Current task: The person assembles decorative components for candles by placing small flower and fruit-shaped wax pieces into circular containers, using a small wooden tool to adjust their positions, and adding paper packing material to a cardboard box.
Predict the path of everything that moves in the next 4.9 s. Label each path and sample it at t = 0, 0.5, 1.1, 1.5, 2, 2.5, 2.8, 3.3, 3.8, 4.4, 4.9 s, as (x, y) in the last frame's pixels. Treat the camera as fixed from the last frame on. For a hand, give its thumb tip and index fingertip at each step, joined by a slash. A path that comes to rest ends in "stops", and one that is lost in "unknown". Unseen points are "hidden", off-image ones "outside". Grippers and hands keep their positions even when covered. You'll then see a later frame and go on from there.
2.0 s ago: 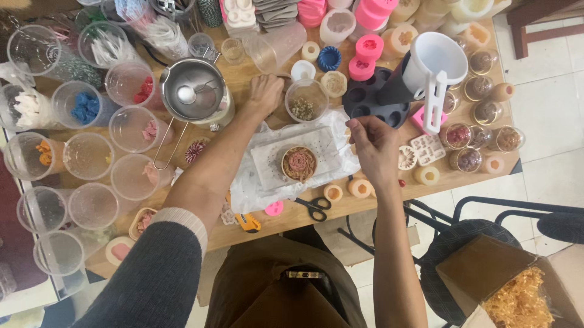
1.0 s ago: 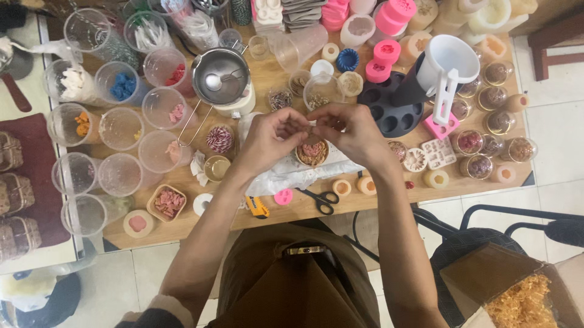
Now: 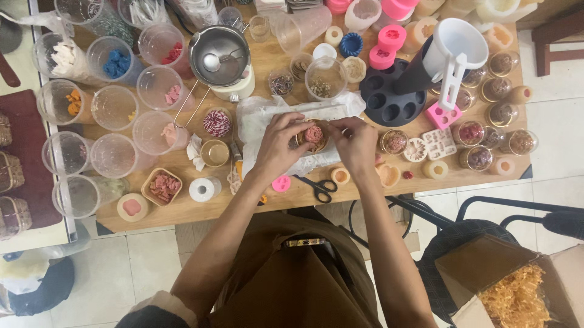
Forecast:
left hand: (311, 147)/(312, 123) (313, 147)/(314, 121) (299, 138)/(294, 113) (286, 123)/(283, 107) (285, 115)/(283, 102) (282, 112)/(282, 101) (286, 108)/(287, 98) (230, 129)/(228, 119) (175, 245)/(171, 235) (280, 132)/(277, 121) outside
right hand: (331, 128)/(333, 124) (331, 127)/(331, 120) (324, 87)/(319, 85) (331, 89)/(328, 86) (325, 78)/(328, 74) (353, 91)/(364, 95) (379, 130)/(377, 133) (364, 169)/(362, 174) (341, 221)/(346, 233) (497, 181)/(487, 183) outside

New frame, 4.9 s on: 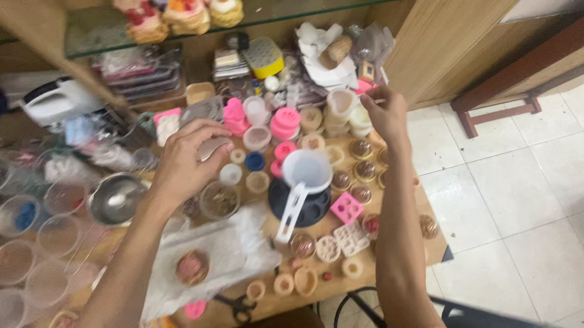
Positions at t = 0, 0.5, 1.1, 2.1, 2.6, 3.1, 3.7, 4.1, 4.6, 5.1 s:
paper cup with pink wax rose: (192, 268) (192, 268) (192, 268) (200, 266) (203, 267) (202, 263) (204, 263) (205, 263) (204, 262) (197, 266)
clear plastic dome lid: hidden hidden (357, 44) (200, 264) (203, 265) (202, 262) (204, 261) (205, 262) (203, 261) (197, 265)
left hand: (229, 148)/(226, 134) (276, 101)/(274, 99) (253, 133)/(250, 124) (205, 283)/(183, 250) (211, 282)/(185, 256) (211, 279)/(182, 251) (212, 278)/(184, 249) (197, 264)/(200, 242) (195, 243)/(199, 239) (198, 281)/(189, 249)
right hand: (364, 96)/(368, 96) (361, 55)/(357, 29) (345, 59)/(369, 21) (207, 287)/(204, 253) (209, 283)/(200, 253) (211, 279)/(204, 250) (207, 283)/(202, 242) (206, 285)/(195, 250) (208, 283)/(209, 237) (206, 281)/(219, 234)

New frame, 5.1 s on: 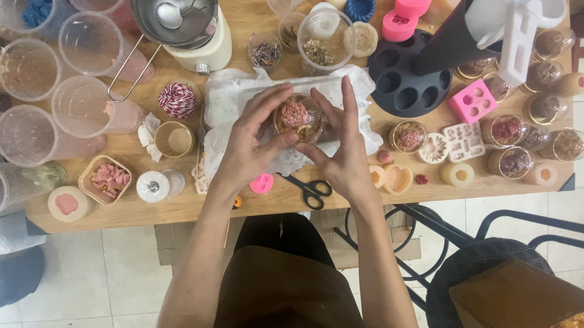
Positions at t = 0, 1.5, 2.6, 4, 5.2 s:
paper cup with pink wax rose: (297, 119) (299, 119) (455, 204) (426, 184) (426, 184)
clear plastic dome lid: (297, 118) (298, 118) (454, 203) (427, 182) (427, 182)
plain brown paper cup: (173, 139) (173, 139) (173, 139) (173, 139) (303, 135)
left hand: (299, 140)/(290, 90) (304, 152)/(279, 78) (419, 180)/(427, 178) (161, 193)/(149, 176) (284, 165)/(295, 146)
right hand: (295, 149)/(349, 77) (316, 147)/(324, 96) (441, 209)/(484, 201) (313, 177)/(303, 190) (368, 175)/(359, 187)

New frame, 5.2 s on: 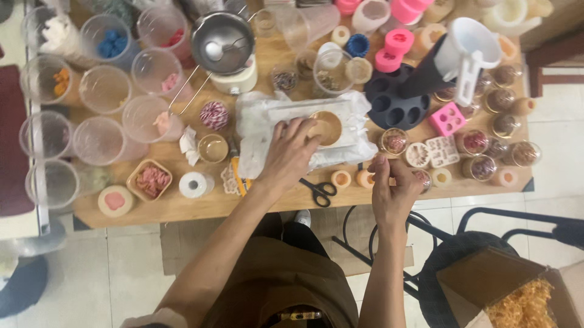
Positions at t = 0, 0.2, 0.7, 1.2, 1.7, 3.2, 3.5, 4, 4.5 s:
plain brown paper cup: (324, 128) (330, 127) (345, 108) (345, 108) hidden (347, 99) (341, 105) (340, 103) (338, 98)
white round foam pad: hidden hidden hidden hidden hidden (378, 78) (344, 100) (344, 98) (342, 95)
left hand: (308, 153)/(318, 137) (329, 160)/(326, 121) (360, 92)/(357, 53) outside outside (350, 136)/(339, 69) (343, 128)/(339, 77) (331, 124)/(339, 80) (338, 121)/(328, 71)
right hand: (382, 154)/(373, 166) (398, 154)/(393, 157) (435, 97)/(428, 117) outside outside (374, 103)/(387, 72) (346, 117)/(352, 100) (332, 124)/(340, 103) (349, 134)/(355, 116)

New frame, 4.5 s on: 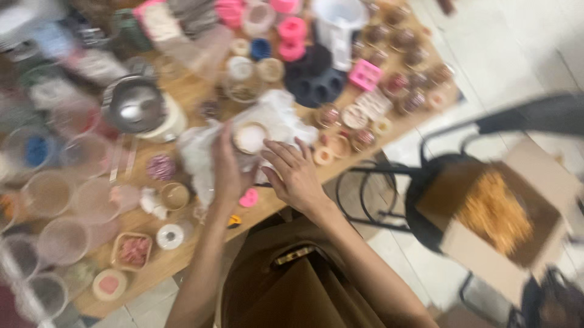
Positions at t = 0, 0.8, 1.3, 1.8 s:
plain brown paper cup: (251, 138) (273, 140) stops
clump of orange shredded paper: hidden (499, 216) (571, 237) (504, 232)
left hand: (259, 158)/(228, 124) (469, 227)/(476, 205) (476, 223)/(486, 211) (481, 225)/(498, 214)
right hand: (266, 171)/(264, 154) (502, 226)/(511, 212) (567, 246)/(573, 228) (494, 241)/(514, 225)

